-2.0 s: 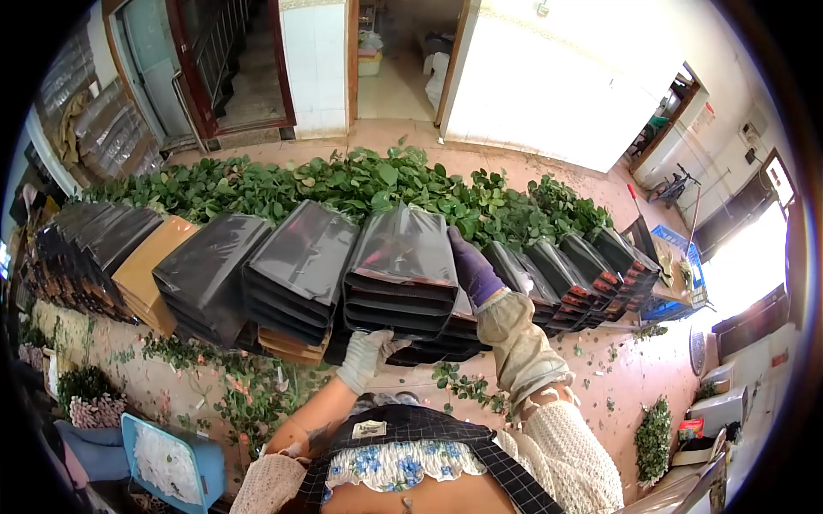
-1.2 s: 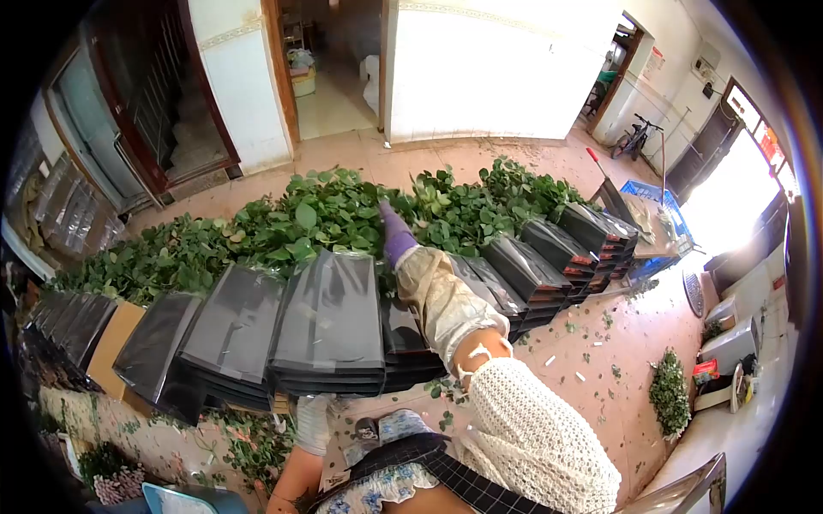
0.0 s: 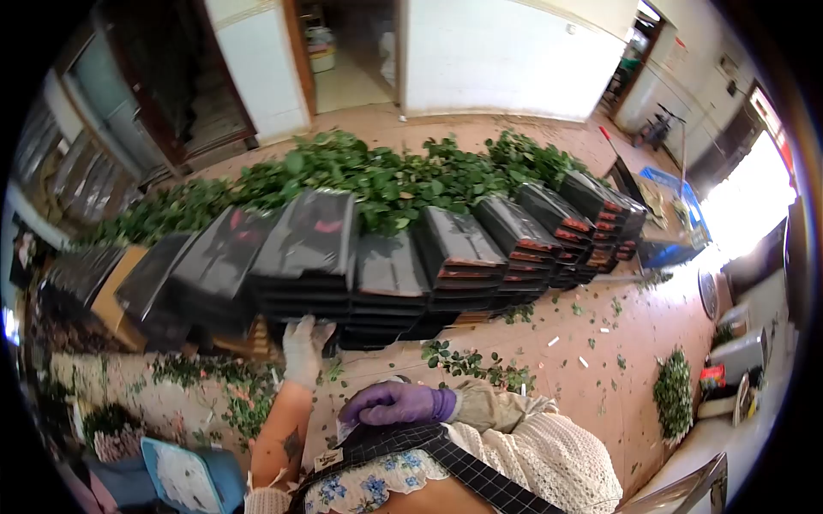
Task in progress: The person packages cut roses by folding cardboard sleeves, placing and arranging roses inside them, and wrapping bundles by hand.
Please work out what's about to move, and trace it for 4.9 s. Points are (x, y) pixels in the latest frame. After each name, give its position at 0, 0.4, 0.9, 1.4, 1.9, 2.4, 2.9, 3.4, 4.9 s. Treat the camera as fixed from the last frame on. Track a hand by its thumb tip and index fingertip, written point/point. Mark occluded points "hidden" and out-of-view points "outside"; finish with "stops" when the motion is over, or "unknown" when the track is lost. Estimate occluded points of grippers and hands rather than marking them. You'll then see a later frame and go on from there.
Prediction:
left hand: (310, 319)/(310, 315) (314, 469)/(318, 463) outside/(311, 511) outside unknown
right hand: (364, 420)/(346, 417) outside outside outside outside outside outside outside outside

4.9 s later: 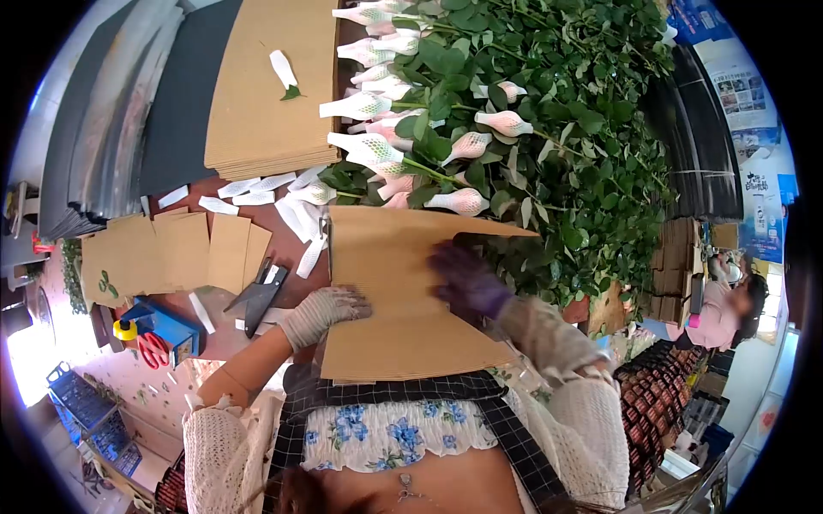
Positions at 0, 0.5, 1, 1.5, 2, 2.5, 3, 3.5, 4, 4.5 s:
large corrugated cardboard sleeve: (405, 293) (397, 289) (383, 340) (401, 296) (408, 299) (420, 284) stops
small cardboard insert: (231, 251) (226, 237) (357, 226) (374, 272) (383, 277) (371, 272) stops
bunch of pink roses: hidden hidden hidden hidden hidden (526, 167) (731, 264) (695, 84) (640, 146) (742, 258)
left hand: (348, 319)/(367, 314) (245, 263)/(209, 243) (299, 271)/(311, 260) (344, 296)/(346, 281) (381, 304)/(381, 272) (538, 90)/(529, 73) (542, 101)/(542, 74) (496, 134)/(509, 93) (617, 135)/(565, 150) (510, 124)/(507, 114)
right hand: (438, 287)/(429, 264) (382, 293)/(370, 275) (371, 277)/(353, 242) (379, 295)/(404, 303) (560, 152)/(563, 133) (549, 180)/(545, 160) (701, 198)/(725, 177) (678, 127)/(691, 104) (673, 126)/(669, 85) (762, 235)/(765, 209)

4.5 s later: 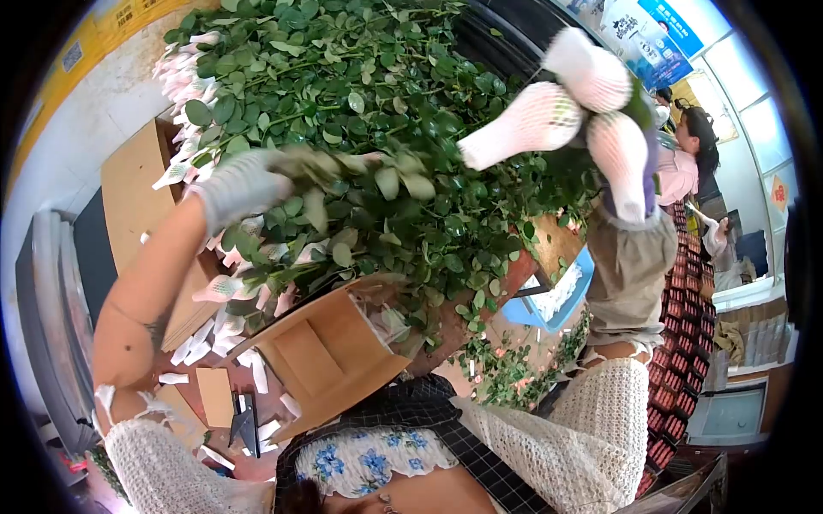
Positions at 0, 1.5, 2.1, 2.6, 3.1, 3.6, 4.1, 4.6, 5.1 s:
bunch of pink roses: (585, 116) (653, 55) (665, 187) (650, 183) (627, 182) (653, 213) (624, 263) (568, 299) (697, 131)
single pink rose: (315, 167) (266, 68) (355, 79) hidden hidden hidden hidden hidden hidden
left hand: (285, 202)/(289, 189) (254, 225)/(240, 220) (334, 78)/(341, 68) (256, 184)/(261, 182) (335, 183)/(328, 159) (257, 87)/(253, 81) (403, 173)/(384, 150) (350, 107)/(335, 135) (272, 293)/(263, 268)
right hand: (587, 71)/(575, 41) (650, 66)/(622, 32) (666, 194)/(667, 170) (639, 184)/(649, 167) (619, 183)/(621, 155) (646, 215)/(653, 195) (614, 267)/(658, 207) (560, 210)/(570, 183) (659, 138)/(653, 81)

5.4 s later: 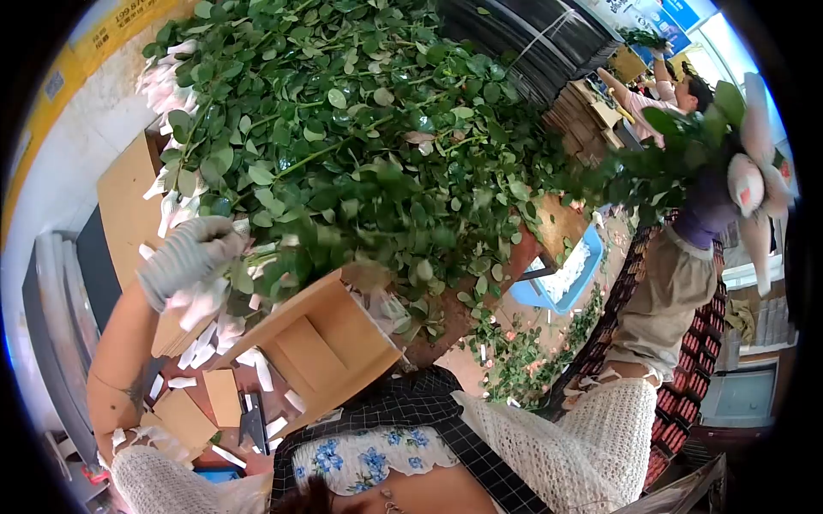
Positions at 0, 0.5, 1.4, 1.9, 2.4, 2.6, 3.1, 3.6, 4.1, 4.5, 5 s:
bunch of pink roses: (743, 177) (649, 119) (671, 223) (613, 181) (693, 279) (706, 287) (382, 339) (384, 419) (395, 327) (380, 326) (366, 366)
left hand: (236, 258)/(238, 253) (286, 318)/(288, 274) (187, 237)/(172, 200) (167, 235)/(148, 203) (312, 262)/(306, 243) (273, 210)/(284, 209) (293, 297)/(346, 313) (362, 457)/(374, 361) (339, 431)/(326, 361) (393, 402)/(294, 313) (358, 462)/(258, 343)
right hand: (722, 144)/(754, 122) (705, 214)/(622, 73) (659, 284)/(675, 181) (590, 222)/(603, 124) (684, 337)/(679, 188) (677, 359)/(718, 239) (387, 344)/(344, 276) (394, 393)/(363, 353) (390, 337)/(372, 291) (387, 284)/(360, 276) (389, 331)/(370, 297)

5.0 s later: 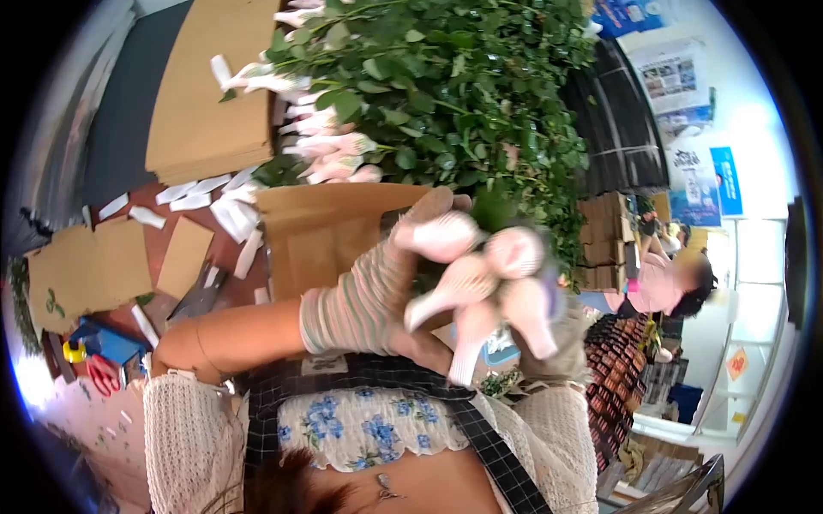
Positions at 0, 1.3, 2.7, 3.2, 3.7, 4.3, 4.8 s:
bunch of pink roses: (478, 283) (329, 252) (332, 258) (321, 262) (328, 259) (340, 263) (321, 263)
single pink rose: hidden hidden hidden hidden (326, 267) (500, 211) (463, 37)
left hand: (455, 369)/(470, 197) (293, 273)/(301, 245) (306, 307)/(305, 299) (283, 292)/(275, 284) (305, 304)/(304, 289) (313, 289)/(306, 278) (294, 279)/(289, 264)
right hand: (472, 271)/(468, 237) (333, 297)/(327, 285) (346, 280)/(346, 274) (329, 282)/(314, 273) (331, 282)/(316, 270) (469, 193)/(460, 174) (334, 262)/(326, 255)

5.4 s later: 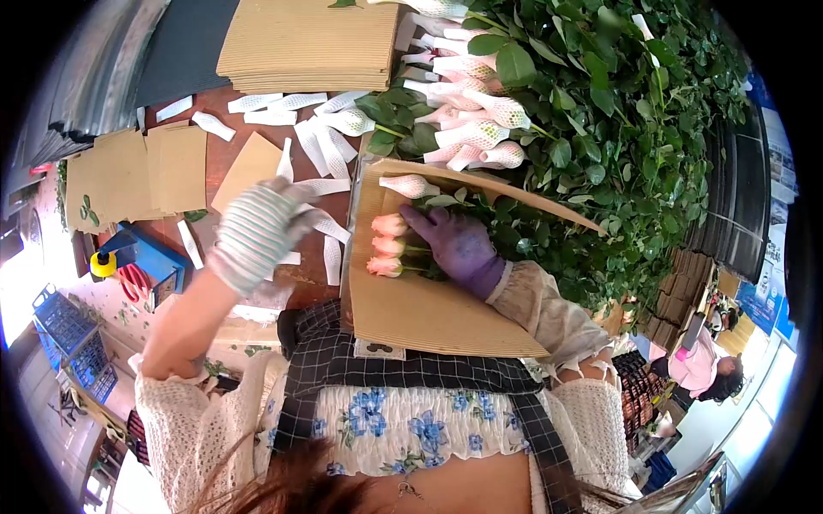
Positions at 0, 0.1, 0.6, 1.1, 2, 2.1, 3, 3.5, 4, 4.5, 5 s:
bunch of pink roses: (405, 234) (406, 234) (411, 231) (413, 233) (448, 236) (452, 239) (435, 254) (417, 234) (408, 236) (408, 232) (375, 255)
single pink rose: hidden hidden hidden hidden hidden hidden (720, 393) (405, 186) (398, 185) (394, 187) (353, 199)
white foam net sleeve: (405, 186) (405, 186) (400, 199) (213, 169) (213, 169) (213, 169) (213, 169) (213, 169) (213, 169) (213, 169) hidden
left hand: (319, 226)/(313, 199) (369, 244)/(367, 206) (387, 215)/(389, 192) (313, 183)/(309, 166) (410, 253)/(419, 219) (406, 259)/(414, 222) (401, 254)/(413, 222) (381, 203)/(381, 190) (315, 176)/(313, 157) (401, 236)/(404, 205) (273, 78)/(282, 43)
right hand: (431, 233)/(412, 211) (434, 238)/(413, 212) (444, 209)/(424, 185) (442, 209)/(424, 189) (531, 252)/(521, 229) (704, 179)/(704, 158) (723, 383)/(733, 344) (442, 207)/(425, 179) (443, 207)/(425, 180) (440, 202)/(417, 169) (561, 274)/(558, 235)

